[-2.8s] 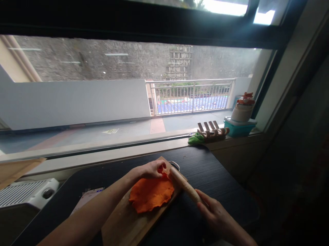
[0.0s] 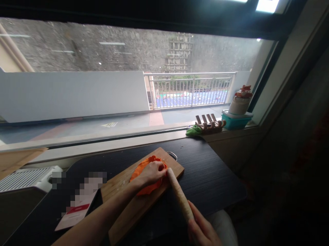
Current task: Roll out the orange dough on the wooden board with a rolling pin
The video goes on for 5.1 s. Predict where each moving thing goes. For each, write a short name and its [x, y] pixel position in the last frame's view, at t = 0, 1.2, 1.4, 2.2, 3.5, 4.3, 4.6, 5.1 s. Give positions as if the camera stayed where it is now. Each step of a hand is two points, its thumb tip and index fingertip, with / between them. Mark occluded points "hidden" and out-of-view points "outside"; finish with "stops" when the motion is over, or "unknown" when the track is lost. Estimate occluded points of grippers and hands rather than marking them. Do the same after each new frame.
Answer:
wooden rolling pin: [180, 197] [187, 194] [185, 190] [183, 188] [188, 179] [178, 167] [179, 169] [178, 172]
orange dough: [148, 174] [146, 174] [146, 175] [149, 187] stops
wooden cutting board: [139, 191] [139, 191] [139, 191] [139, 191] [145, 195] [150, 203] [144, 206] [144, 206]
left hand: [166, 171]/[165, 176] [163, 181]/[161, 177] [164, 180]/[161, 175] [142, 164]/[138, 163] [143, 168]/[137, 162] [136, 179]/[133, 171] [137, 178]/[133, 168] [139, 182]/[135, 172]
right hand: [192, 214]/[187, 201] [199, 215]/[189, 194] [198, 211]/[192, 193] [190, 209]/[187, 192] [189, 195]/[187, 184] [187, 182]/[183, 174] [188, 185]/[183, 174] [187, 189]/[181, 179]

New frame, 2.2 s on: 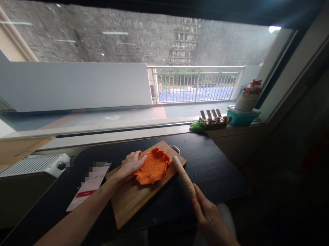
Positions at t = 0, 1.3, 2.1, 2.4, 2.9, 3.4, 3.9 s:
wooden rolling pin: [185, 179] [191, 170] [182, 159] [182, 161] [181, 163] [181, 164] [180, 167]
wooden cutting board: [143, 181] [148, 183] [154, 192] [149, 192] stops
left hand: [146, 155]/[142, 153] [147, 158]/[141, 152] [140, 169]/[137, 161] [141, 167]/[137, 158] [143, 171]/[139, 161] [142, 170]/[139, 160] [141, 167]/[137, 157]
right hand: [192, 198]/[190, 183] [192, 185]/[190, 176] [190, 173]/[185, 165] [191, 177]/[186, 166] [190, 180]/[184, 170] [191, 182]/[184, 171] [192, 184]/[186, 172]

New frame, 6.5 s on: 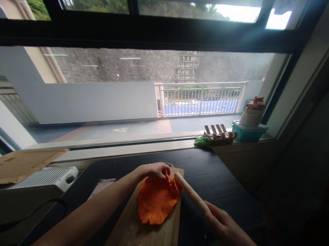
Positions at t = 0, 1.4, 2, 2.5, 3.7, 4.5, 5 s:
wooden rolling pin: hidden [181, 185] [181, 188] [184, 185] [175, 161] [175, 161] [172, 161]
orange dough: [158, 199] [158, 203] [157, 204] [157, 207] [159, 200] [161, 198] [162, 199]
left hand: [165, 182]/[167, 181] [151, 191]/[155, 170] [153, 193]/[156, 169] [153, 192]/[155, 171] [152, 191]/[153, 170] [153, 193]/[153, 172] [153, 194]/[153, 172]

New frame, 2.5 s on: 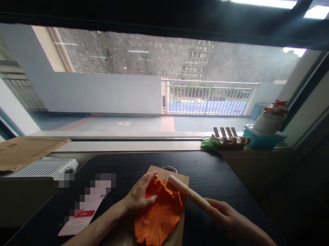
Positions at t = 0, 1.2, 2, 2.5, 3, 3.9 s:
wooden rolling pin: [191, 193] [182, 166] [181, 164] [177, 164] [173, 164] [180, 169]
orange dough: [158, 214] [161, 206] [163, 204] stops
right hand: [205, 206]/[197, 206] [193, 139]/[194, 144] [190, 137]/[194, 144] [185, 137]/[188, 142] [183, 136]/[186, 141] [188, 140]/[192, 145]

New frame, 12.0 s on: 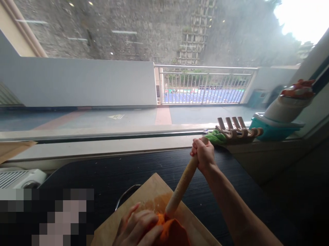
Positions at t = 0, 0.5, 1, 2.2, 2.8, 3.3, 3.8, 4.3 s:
wooden rolling pin: [186, 178] [180, 181] [183, 176] [207, 192] [202, 194] [201, 199] [207, 190] [193, 193]
orange dough: hidden [165, 235] hidden outside outside outside outside outside
right hand: [193, 138]/[200, 140] [186, 138]/[193, 139] [186, 142]/[192, 143] [222, 160]/[231, 164] [219, 156]/[228, 159] [226, 155]/[235, 158] [222, 156]/[231, 159] [218, 158]/[226, 161]

